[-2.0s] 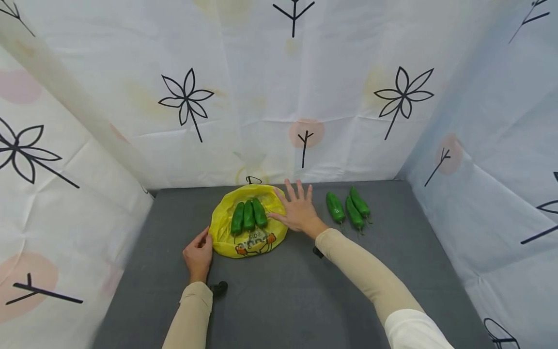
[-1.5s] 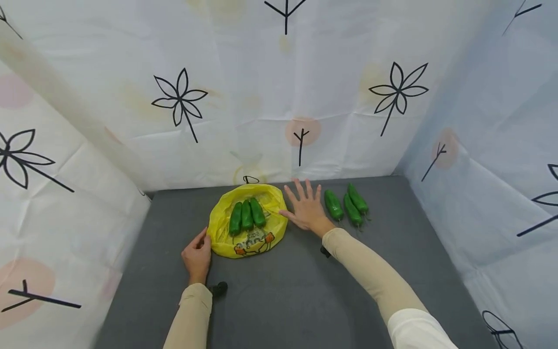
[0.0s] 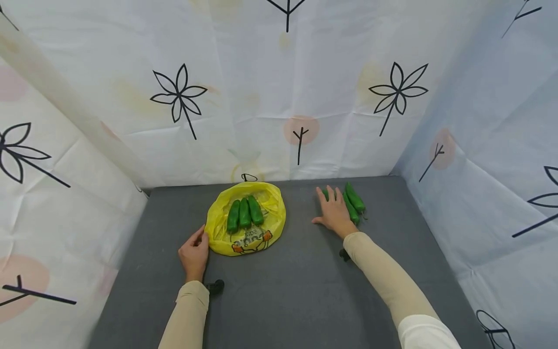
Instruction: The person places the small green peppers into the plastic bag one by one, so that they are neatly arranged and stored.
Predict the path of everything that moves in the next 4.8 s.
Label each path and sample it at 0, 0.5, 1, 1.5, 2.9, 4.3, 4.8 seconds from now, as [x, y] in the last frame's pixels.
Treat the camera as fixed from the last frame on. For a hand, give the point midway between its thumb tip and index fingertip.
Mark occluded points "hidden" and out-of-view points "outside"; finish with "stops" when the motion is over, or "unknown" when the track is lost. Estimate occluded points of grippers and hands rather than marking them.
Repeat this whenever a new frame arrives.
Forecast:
small green pepper: hidden [325, 199] [324, 201] [318, 205] [290, 198] [265, 198] [265, 204]
right hand: [314, 205] [321, 200] [320, 201] [315, 199] [286, 192] [262, 194] [262, 200]

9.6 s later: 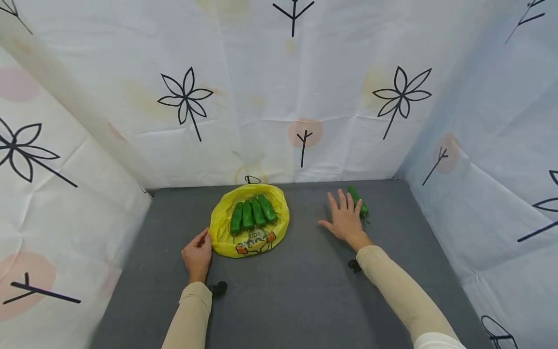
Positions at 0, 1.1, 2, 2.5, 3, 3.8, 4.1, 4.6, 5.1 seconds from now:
small green pepper: hidden [347, 209] [336, 209] [326, 205] [314, 204] [298, 199] [289, 199] [277, 198] [264, 199]
right hand: [324, 208] [348, 209] [335, 212] [325, 206] [313, 201] [295, 196] [287, 196] [276, 195] [262, 197]

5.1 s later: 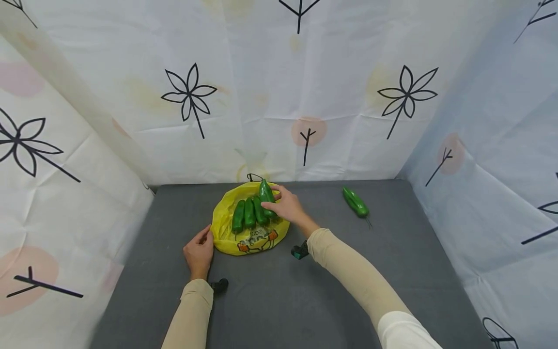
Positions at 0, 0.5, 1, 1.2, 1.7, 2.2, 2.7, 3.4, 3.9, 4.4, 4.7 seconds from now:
small green pepper: [267, 197] [259, 201] [254, 204] stops
right hand: [264, 195] [255, 199] [251, 200] [248, 200] [247, 201] [248, 203] [253, 199] [257, 199] [263, 198] [275, 198] [283, 198]

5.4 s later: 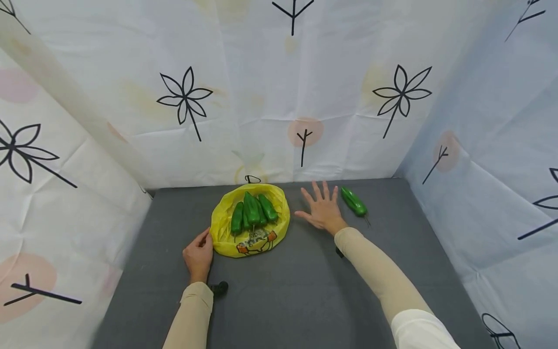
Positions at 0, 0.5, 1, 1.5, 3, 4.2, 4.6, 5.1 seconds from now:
small green pepper: [354, 202] [354, 202] [354, 202] [354, 202] [340, 203] [316, 203] [306, 201] [292, 201]

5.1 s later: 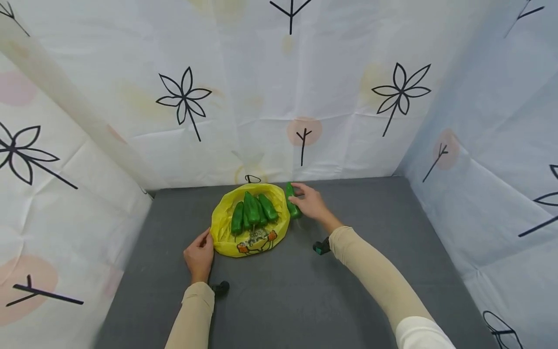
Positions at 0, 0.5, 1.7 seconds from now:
small green pepper: [292, 201] [279, 200] [265, 205]
right hand: [288, 190] [275, 191] [262, 197]

